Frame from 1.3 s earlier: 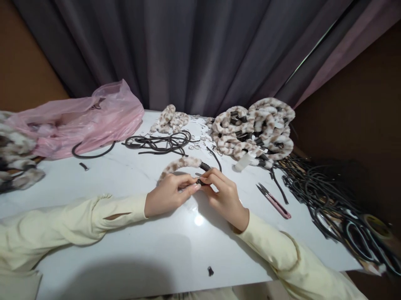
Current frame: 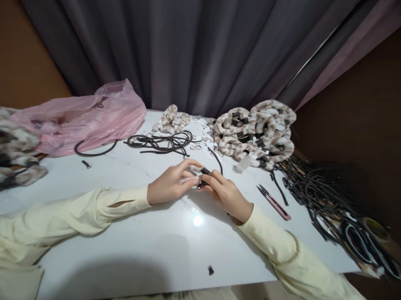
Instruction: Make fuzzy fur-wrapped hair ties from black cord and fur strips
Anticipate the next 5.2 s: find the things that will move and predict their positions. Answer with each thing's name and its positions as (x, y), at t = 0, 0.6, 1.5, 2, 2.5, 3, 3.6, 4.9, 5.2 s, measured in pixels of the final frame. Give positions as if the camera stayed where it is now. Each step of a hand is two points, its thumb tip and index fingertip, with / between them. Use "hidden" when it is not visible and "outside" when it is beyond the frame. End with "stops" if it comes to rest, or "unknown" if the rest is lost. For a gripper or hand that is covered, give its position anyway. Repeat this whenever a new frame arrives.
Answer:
spotted fur hair tie with black binding: (193, 174) (193, 175) (185, 167) (191, 168) (185, 176) (183, 176) (184, 174) (179, 173) (178, 172)
left hand: (198, 180)/(202, 167) (196, 177)/(200, 165) (194, 190)/(206, 190) (204, 179)/(202, 178) (207, 187)/(203, 191) (207, 182)/(201, 190) (208, 171)/(203, 181) (204, 170)/(196, 173) (204, 168)/(197, 171)
right hand: (204, 185)/(199, 179) (212, 188)/(202, 187) (200, 184)/(199, 180) (207, 183)/(201, 181) (202, 184)/(198, 178) (201, 184)/(199, 179) (205, 181)/(204, 188) (240, 165)/(242, 164) (236, 167)/(236, 168)

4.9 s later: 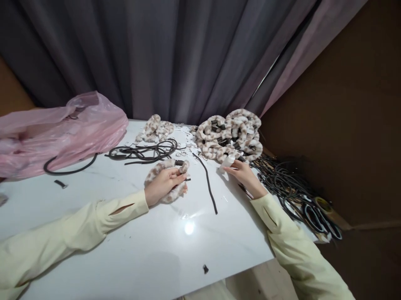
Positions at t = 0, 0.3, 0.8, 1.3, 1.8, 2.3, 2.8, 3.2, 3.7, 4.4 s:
small translucent glue bottle: (228, 162) (222, 164) (212, 181) (210, 181) stops
right hand: (223, 166)/(224, 166) (219, 169)/(219, 170) (208, 183)/(214, 183) (209, 183)/(213, 183) (210, 183)/(213, 184) (212, 182)/(214, 183) (210, 183)/(213, 184) (212, 183)/(214, 183) (205, 179)/(210, 180) (203, 178)/(208, 179)

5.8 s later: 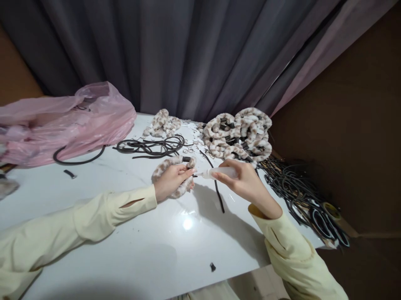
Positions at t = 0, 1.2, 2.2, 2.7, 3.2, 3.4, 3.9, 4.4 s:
small translucent glue bottle: (221, 173) (221, 173) (219, 173) (219, 173) (230, 170) (243, 163) (242, 161) (241, 160)
right hand: (212, 171)/(218, 174) (212, 172)/(217, 174) (212, 172)/(217, 174) (213, 172)/(218, 174) (222, 168)/(228, 172) (245, 166)/(248, 170) (235, 165)/(235, 160) (233, 165)/(238, 162)

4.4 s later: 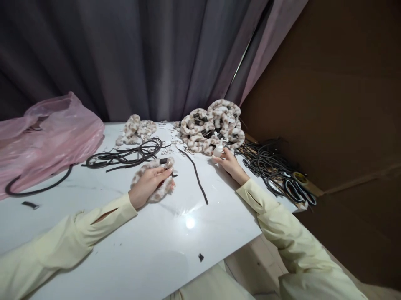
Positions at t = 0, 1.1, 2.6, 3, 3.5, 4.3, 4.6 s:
pink-handled thread snips: hidden (192, 169) (181, 174) (179, 174) stops
left hand: (176, 169)/(173, 177) (167, 162)/(168, 170) (172, 166)/(172, 169) (171, 167)/(171, 168) (171, 166)/(173, 170) (169, 162)/(171, 169) (169, 163)/(173, 168)
right hand: (212, 157)/(217, 153) (187, 174)/(194, 171) (186, 179)/(183, 176) (183, 178)/(182, 177) (178, 175)/(183, 181) stops

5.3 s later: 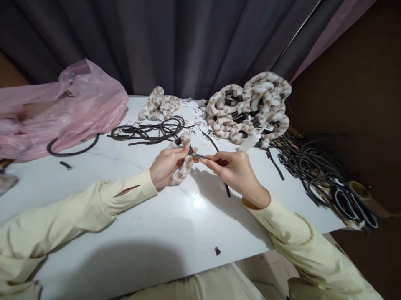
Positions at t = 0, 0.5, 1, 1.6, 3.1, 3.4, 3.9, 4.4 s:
pink-handled thread snips: (202, 157) (202, 157) (205, 155) (202, 155) (195, 152) (196, 152) stops
left hand: (192, 146)/(196, 153) (192, 146)/(196, 153) (193, 146)/(195, 155) (195, 146)/(194, 153) (185, 137)/(188, 146) (185, 142)/(185, 147) (186, 145)/(186, 157) unknown
right hand: (201, 159)/(206, 166) (200, 159)/(204, 165) (204, 158)/(211, 163) (198, 159)/(204, 163) (194, 157)/(198, 162) (195, 155)/(199, 159) (196, 158)/(203, 164) (195, 156)/(203, 162)

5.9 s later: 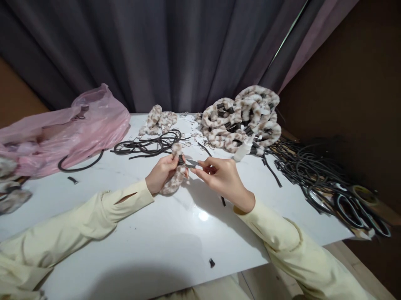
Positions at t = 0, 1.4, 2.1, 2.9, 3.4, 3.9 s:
spotted fur hair tie with black binding: (175, 172) (170, 159) (188, 166) (190, 165) (190, 156) (191, 163)
pink-handled thread snips: (197, 165) hidden (241, 173) stops
left hand: (185, 157)/(185, 161) (186, 175)/(192, 169) (190, 178)/(188, 184) (190, 174)/(184, 181) (187, 180)/(192, 186) (187, 168)/(185, 173)
right hand: (193, 168)/(205, 175) (193, 174)/(193, 168) (201, 174)/(203, 183) (197, 176)/(192, 169) (195, 178)/(195, 179) (199, 170)/(196, 168)

